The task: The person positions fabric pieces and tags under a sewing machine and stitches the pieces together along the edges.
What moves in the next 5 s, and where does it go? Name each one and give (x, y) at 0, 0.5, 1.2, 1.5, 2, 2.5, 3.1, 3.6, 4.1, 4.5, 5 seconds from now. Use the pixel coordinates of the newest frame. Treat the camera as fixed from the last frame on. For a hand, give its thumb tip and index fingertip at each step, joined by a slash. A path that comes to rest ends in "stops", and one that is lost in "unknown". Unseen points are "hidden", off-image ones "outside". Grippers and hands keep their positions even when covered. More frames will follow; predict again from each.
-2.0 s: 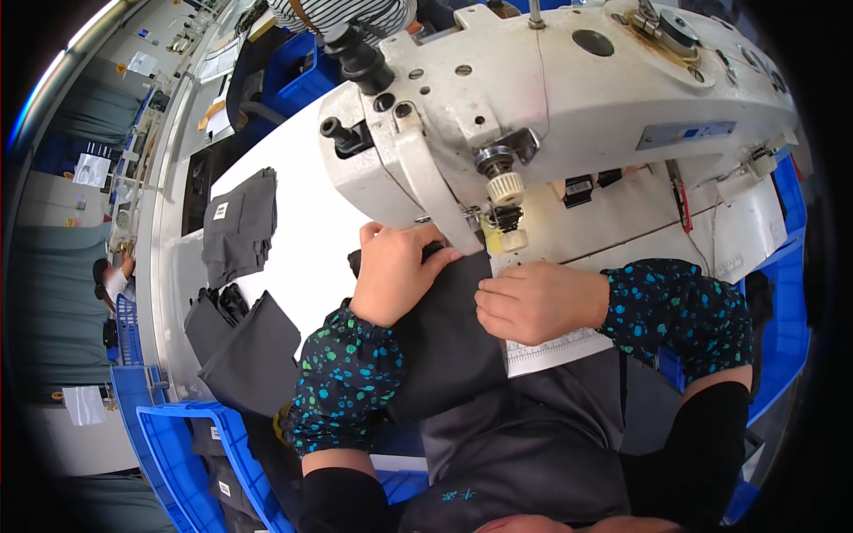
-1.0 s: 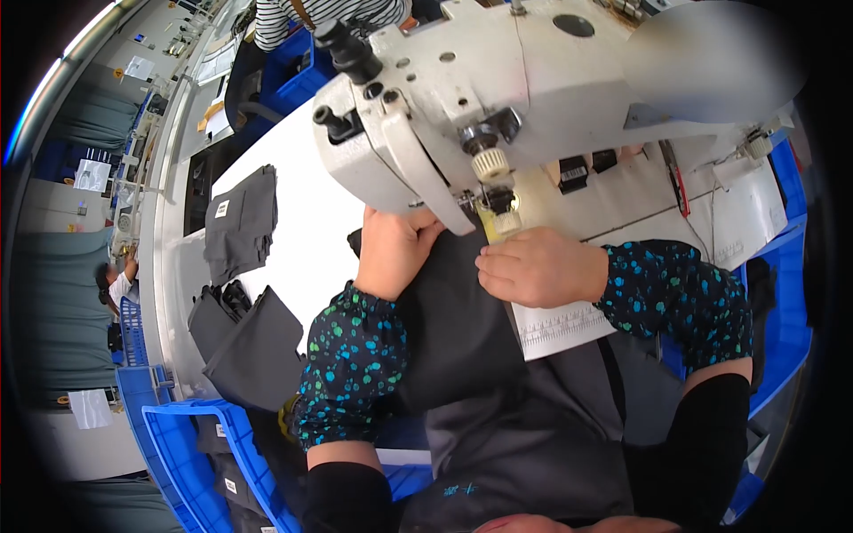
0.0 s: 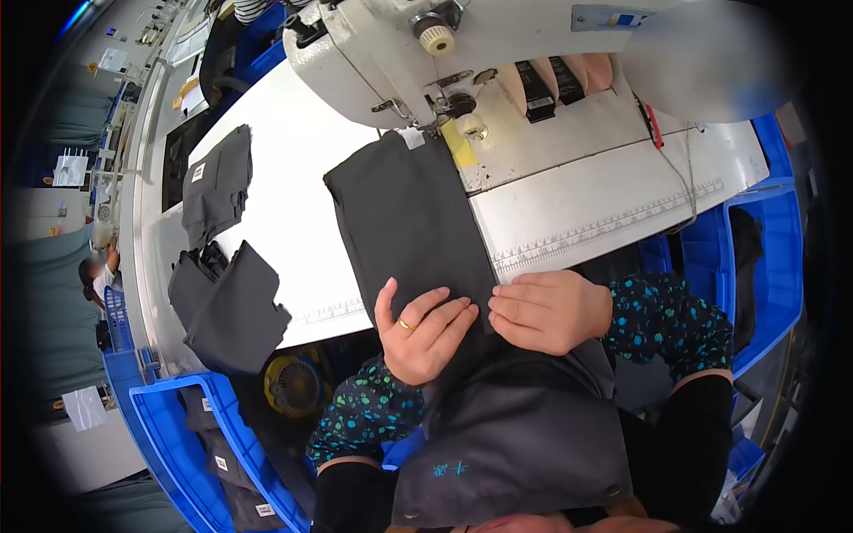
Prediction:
dark gray fabric pouch with white label: (413, 247) (411, 228) (410, 223) (420, 216) (411, 183) (393, 177) (337, 139) (330, 127) (332, 127) (383, 213) (388, 234)
left hand: (461, 319)/(470, 308) (471, 308)/(458, 256) (409, 185)/(396, 153) (415, 125)/(405, 101) (401, 107)/(399, 91) (398, 92)/(400, 79) (413, 149)/(416, 139) (393, 132)/(403, 109) (386, 135)/(388, 115) (389, 164)/(363, 146) (405, 184)/(390, 174)
right hand: (509, 323)/(502, 313) (515, 328)/(506, 316) (497, 275)/(490, 267) (497, 272)/(494, 265) (472, 222)/(475, 215) (466, 176)/(454, 166) (457, 190)/(458, 172) (452, 171)/(451, 153) (460, 192)/(465, 182) (455, 245)/(448, 216) (459, 245)/(454, 220)

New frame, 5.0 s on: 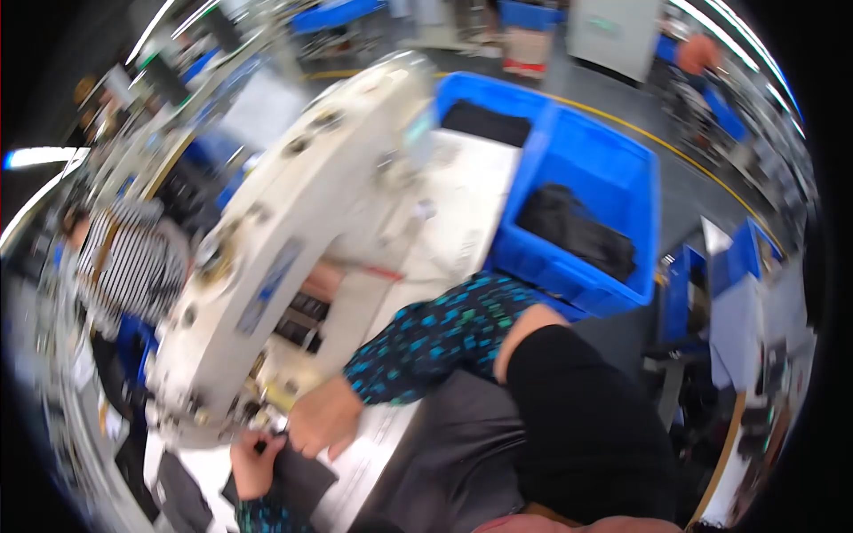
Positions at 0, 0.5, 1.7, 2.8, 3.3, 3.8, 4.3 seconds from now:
dark gray fabric pouch with white label: (293, 480) (288, 472) (291, 468) (271, 476) (266, 472) (247, 464) (247, 462)
left hand: (281, 443)/(268, 443) (279, 428)/(271, 432) (271, 417)/(253, 406) (311, 458)/(305, 448) (310, 453)/(304, 447) (285, 435)/(281, 430) (291, 443)/(287, 435)
right hand: (338, 457)/(320, 447) (324, 445)/(315, 443) (321, 436)/(311, 435) (329, 441)/(322, 437) (327, 437)/(326, 431) (302, 417)/(299, 414) (304, 413)/(296, 412)

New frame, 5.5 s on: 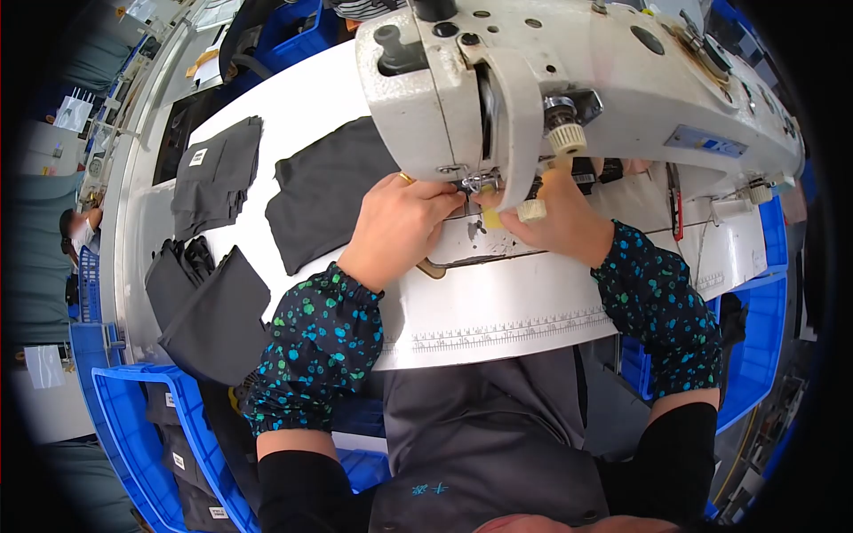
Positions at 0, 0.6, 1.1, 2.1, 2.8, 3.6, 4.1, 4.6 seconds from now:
dark gray fabric pouch with white label: (346, 189) (344, 188) (341, 186) (354, 202) (354, 202) (386, 270) (428, 342) (442, 356)
right hand: (490, 213)/(505, 202) (495, 213)/(500, 197) (496, 209)/(501, 197) (503, 211)/(478, 193) (503, 211)/(475, 194) (438, 293)/(457, 232) (512, 346)/(489, 321) (503, 361)/(489, 320)

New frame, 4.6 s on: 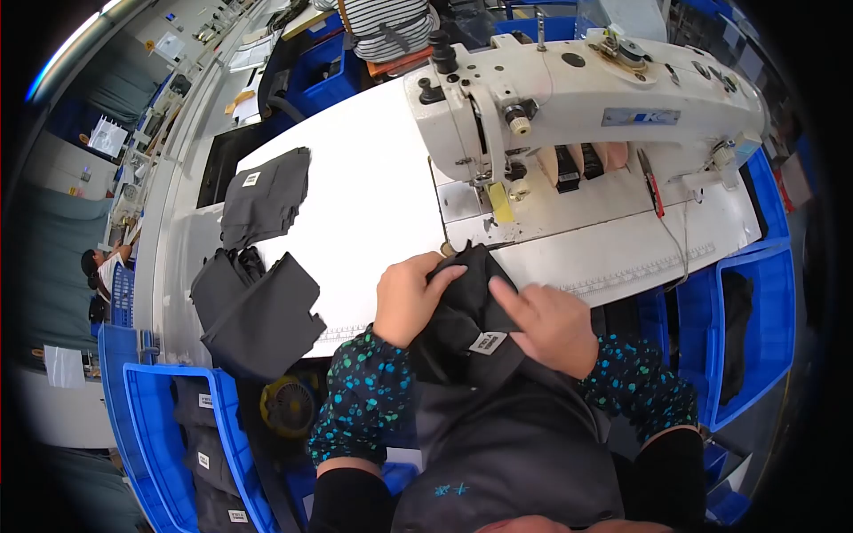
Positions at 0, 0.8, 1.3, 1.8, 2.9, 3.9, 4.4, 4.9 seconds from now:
dark gray fabric pouch with white label: (467, 320) (474, 353) (492, 355) (497, 347) (433, 261) (447, 252) (448, 247) (421, 234)
left hand: (460, 270)/(435, 270) (462, 328)/(453, 321) (471, 322)/(466, 318) (465, 314)/(464, 311) (452, 207)/(452, 205) (462, 201)/(458, 184) (459, 196)/(459, 178) (485, 239)/(483, 213)
right hand: (518, 327)/(501, 284) (499, 341)/(503, 310) (523, 340)/(536, 328) (520, 319)/(519, 294) (489, 274)/(490, 261) (500, 253)/(499, 244) (500, 246)/(497, 237) (500, 242)/(501, 235)

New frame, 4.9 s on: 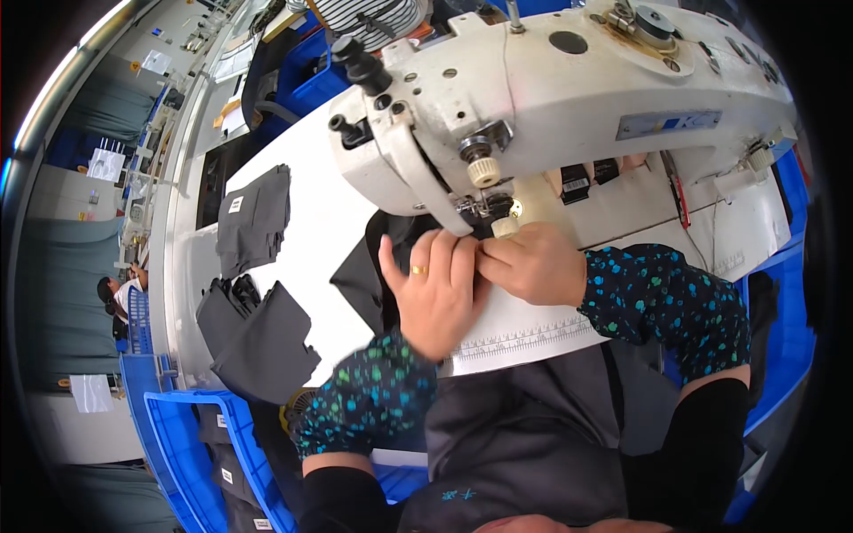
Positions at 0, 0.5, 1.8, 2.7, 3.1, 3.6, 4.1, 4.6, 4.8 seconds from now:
dark gray fabric pouch with white label: (397, 273) (396, 267) (374, 231) (372, 227) (410, 343) (430, 356) (469, 373) (471, 420) (476, 417)
left hand: (475, 269)/(470, 241) (456, 282)/(464, 261) (436, 216)/(436, 216) (428, 221)/(440, 205) (473, 370)/(498, 358) (448, 393)/(430, 366) (443, 336)/(436, 329) (457, 384)/(443, 375) (460, 390)/(442, 386)
right hand: (492, 271)/(493, 264) (498, 283)/(494, 268) (494, 256)/(498, 252) (490, 257)/(483, 244) (448, 324)/(423, 300) (487, 350)/(465, 336) (539, 369)/(517, 360) (489, 415)/(494, 393) (496, 396)/(496, 378)

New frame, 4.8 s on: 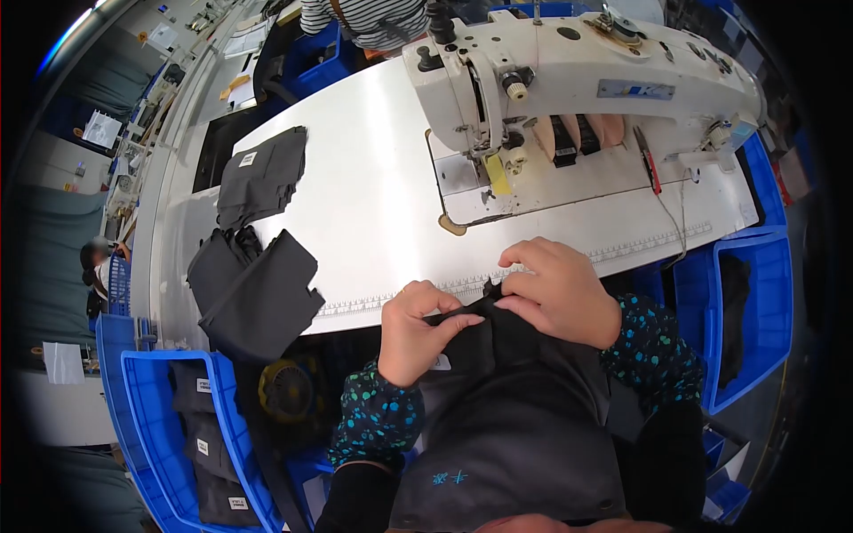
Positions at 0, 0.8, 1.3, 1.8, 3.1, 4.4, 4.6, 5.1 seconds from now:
dark gray fabric pouch with white label: (490, 338) (493, 335) (491, 333) (494, 334) (489, 326) (484, 348) (467, 355) (465, 367)
left hand: (473, 316)/(456, 310) (466, 304)/(459, 305) (465, 297)/(459, 299) (463, 294)/(459, 297) (475, 300)/(473, 298) (481, 307)/(478, 306) (477, 306)/(475, 305) (481, 312)/(476, 314)
right hand: (509, 315)/(511, 291) (515, 304)/(520, 293) (517, 301)/(511, 272) (520, 301)/(517, 273) (529, 361)/(543, 351) (525, 374)/(534, 365) (516, 373)/(526, 366) (506, 384)/(517, 374)

